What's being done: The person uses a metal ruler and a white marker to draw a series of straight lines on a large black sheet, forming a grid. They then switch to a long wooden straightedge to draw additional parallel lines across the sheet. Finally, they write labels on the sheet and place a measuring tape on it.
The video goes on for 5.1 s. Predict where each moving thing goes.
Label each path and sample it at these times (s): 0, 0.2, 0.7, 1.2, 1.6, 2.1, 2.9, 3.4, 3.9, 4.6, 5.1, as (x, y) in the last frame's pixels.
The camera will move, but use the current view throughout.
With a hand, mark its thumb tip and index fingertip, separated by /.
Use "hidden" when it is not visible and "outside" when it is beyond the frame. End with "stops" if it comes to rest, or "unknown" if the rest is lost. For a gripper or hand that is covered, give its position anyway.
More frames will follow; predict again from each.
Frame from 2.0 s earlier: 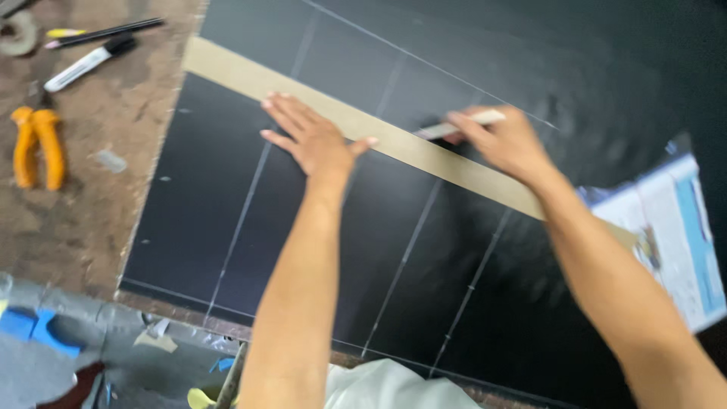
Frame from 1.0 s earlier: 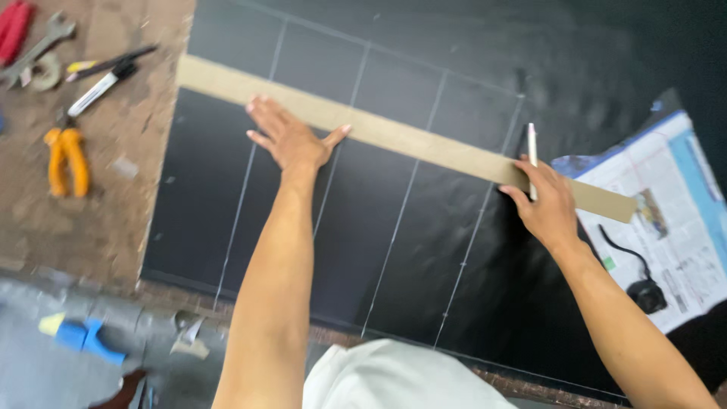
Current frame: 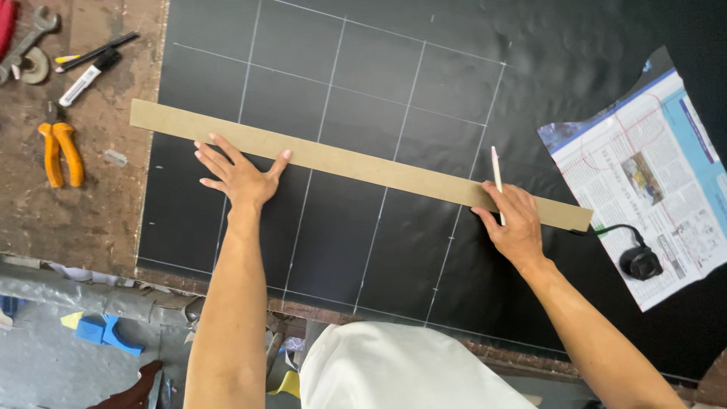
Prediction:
white marking pencil: (498, 185) (497, 187) (494, 191) (494, 190) (494, 190) (494, 190) (493, 190) (495, 187) (494, 185) (498, 183) (423, 158)
left hand: (290, 155)/(210, 138) (288, 157)/(208, 139) (287, 160)/(206, 141) (289, 157)/(208, 138) (292, 156)/(209, 138) (293, 155)/(208, 137) (297, 160)/(209, 140) (300, 160)/(209, 140) (301, 161)/(210, 140) (303, 159)/(211, 138) (308, 159)/(213, 139)
right hand: (476, 210)/(487, 184) (475, 211)/(486, 185) (474, 215)/(483, 189) (474, 215)/(482, 189) (474, 214)/(482, 189) (474, 214)/(481, 189) (475, 214)/(482, 190) (475, 214)/(482, 190) (474, 213)/(480, 188) (480, 205)/(483, 179) (428, 153)/(419, 153)

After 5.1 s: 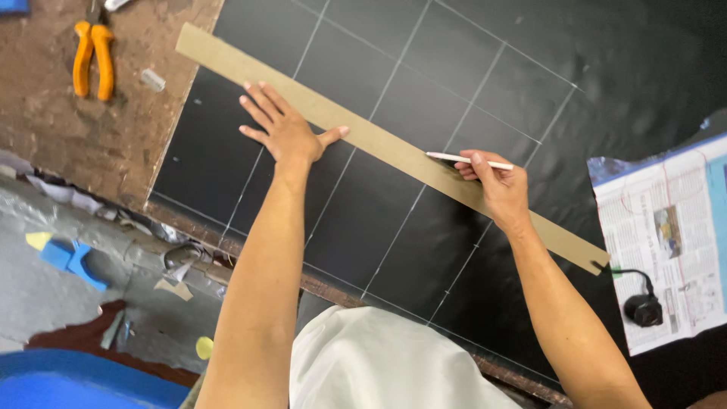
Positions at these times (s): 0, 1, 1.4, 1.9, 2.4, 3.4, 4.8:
long tan straightedge: (392, 150) (349, 133) (395, 151) (388, 144) (389, 181) (361, 196) (366, 201)
white marking pencil: (469, 160) (263, 35) (531, 188) (508, 180) (515, 221) (497, 252) (497, 251)
left hand: (349, 133)/(257, 87) (353, 139)/(272, 91) (351, 133)/(261, 87) (345, 130)/(258, 83) (331, 153)/(242, 115) (306, 172)/(220, 132) (307, 173)/(220, 133)
right hand: (477, 156)/(465, 154) (257, 22)/(257, 34) (522, 181)/(518, 181) (511, 182)/(509, 175) (487, 249)/(500, 229) (469, 271)/(483, 251) (471, 270)/(482, 252)

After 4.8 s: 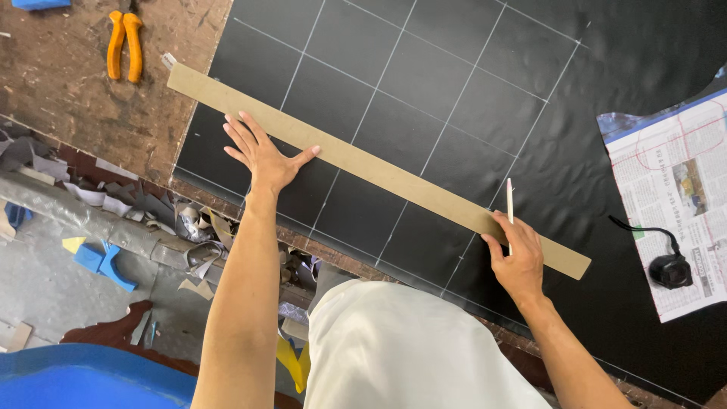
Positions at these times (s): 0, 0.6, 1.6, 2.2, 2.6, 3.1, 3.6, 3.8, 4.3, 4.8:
long tan straightedge: (377, 172) (377, 172) (369, 169) (366, 167) (350, 158) (337, 153) (358, 159) (358, 157) (365, 163) (349, 214)
white marking pencil: (510, 214) (510, 216) (513, 214) (411, 171) (386, 151) (242, 80) (520, 217) (521, 222) (532, 214) (494, 265)
left hand: (320, 149)/(238, 113) (321, 149)/(237, 111) (322, 155)/(239, 113) (330, 157)/(244, 116) (337, 157)/(249, 117) (338, 164)/(256, 118) (331, 153)/(248, 111) (329, 151)/(245, 109) (327, 150)/(241, 109) (297, 194)/(216, 161)
right hand: (484, 236)/(495, 216) (484, 236)/(494, 217) (485, 237)/(498, 215) (414, 180)/(402, 163) (384, 149)/(373, 144) (244, 80)/(235, 77) (517, 219)/(505, 207) (525, 229)/(515, 214) (518, 228)/(522, 206) (474, 284)/(485, 263)

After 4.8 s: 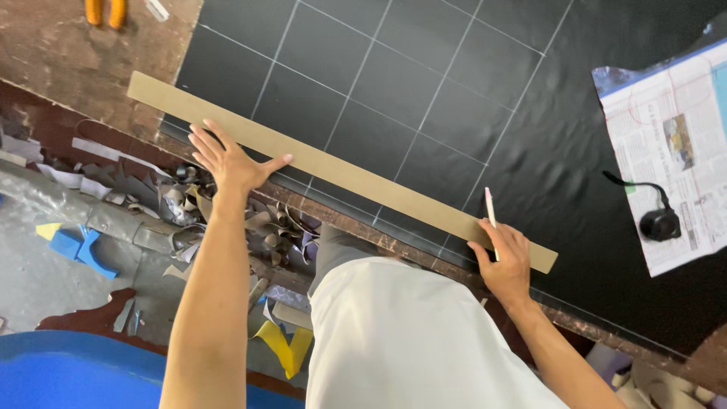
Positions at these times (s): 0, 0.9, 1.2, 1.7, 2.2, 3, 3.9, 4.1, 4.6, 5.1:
long tan straightedge: (345, 175) (340, 177) (342, 176) (341, 176) (340, 175) (338, 175) (331, 172) (313, 164) (324, 168) (335, 175)
white marking pencil: (492, 223) (485, 229) (484, 228) (484, 229) (482, 228) (485, 225) (390, 177) (288, 126) (320, 141) (482, 229)
left hand: (291, 157)/(204, 121) (287, 162)/(201, 122) (289, 160)/(204, 120) (290, 159)/(204, 120) (289, 161)/(204, 120) (290, 161)/(203, 119) (303, 164)/(211, 124) (306, 166)/(215, 127) (301, 166)/(213, 126) (288, 161)/(202, 119)
right hand: (471, 243)/(483, 221) (469, 249)/(475, 227) (468, 249)/(473, 227) (468, 249)/(472, 228) (468, 249)/(472, 228) (469, 249)/(474, 224) (385, 176)/(377, 170) (289, 127)/(284, 122) (319, 144)/(313, 138) (483, 231)/(477, 225)

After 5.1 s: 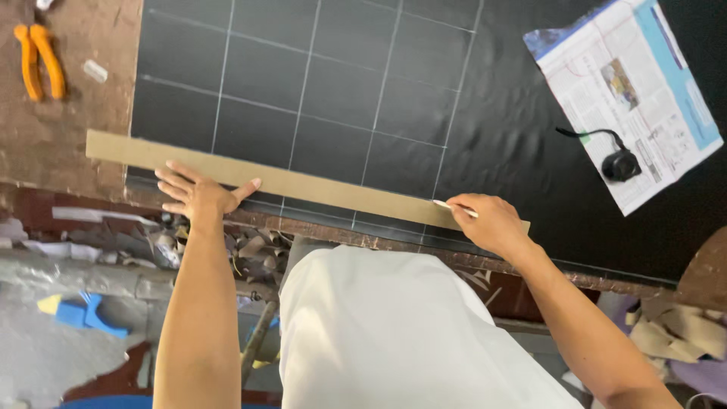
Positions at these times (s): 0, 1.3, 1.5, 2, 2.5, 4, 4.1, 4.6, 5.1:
long tan straightedge: (309, 187) (232, 100) (209, 74) (209, 74) (208, 75) (235, 67) (236, 66) (258, 133) (415, 298)
white marking pencil: (456, 208) (256, 228) (220, 210) (194, 196) (210, 207) (381, 235) (386, 236) (422, 283) (496, 349)
left hand: (260, 185)/(167, 165) (191, 151)/(186, 140) (194, 142)/(188, 132) (202, 144)/(194, 134) (200, 143)/(192, 134) (199, 143)/(190, 137) (196, 141)/(190, 136) (191, 156)/(191, 166) (324, 214)/(303, 227)
right hand: (456, 210)/(451, 205) (287, 218)/(284, 209) (255, 205)/(258, 195) (242, 196)/(245, 188) (255, 199)/(256, 191) (394, 229)/(398, 221) (395, 232)/(398, 225) (441, 254)/(440, 241) (457, 306)/(484, 294)

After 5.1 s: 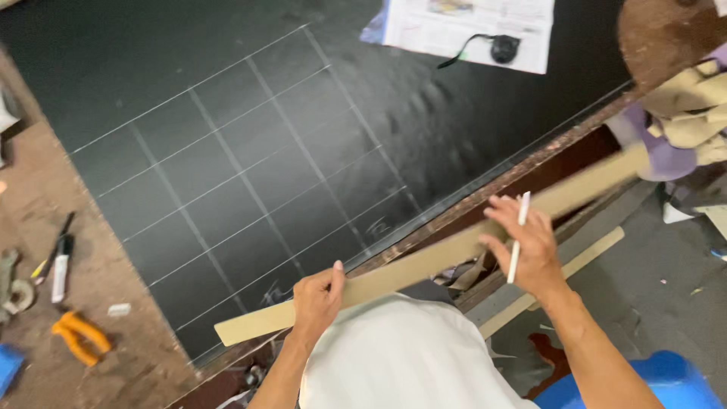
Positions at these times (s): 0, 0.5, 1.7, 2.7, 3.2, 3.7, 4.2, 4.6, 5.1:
long tan straightedge: (437, 257) (555, 272) outside outside stops
white marking pencil: (518, 237) (608, 289) outside outside stops
left hand: (340, 264)/(335, 286) (457, 207)/(458, 229) (561, 95)/(544, 84) (614, 48)/(639, 80) (622, 46)/(642, 78) (621, 51)/(639, 83) (594, 68)/(616, 83) stops
right hand: (484, 239)/(492, 213) (561, 297)/(572, 297) outside (629, 76)/(605, 87) (644, 79)/(608, 85) (661, 89)/(611, 88) (627, 46)/(611, 27) (609, 63)/(599, 43) (612, 62)/(605, 41)

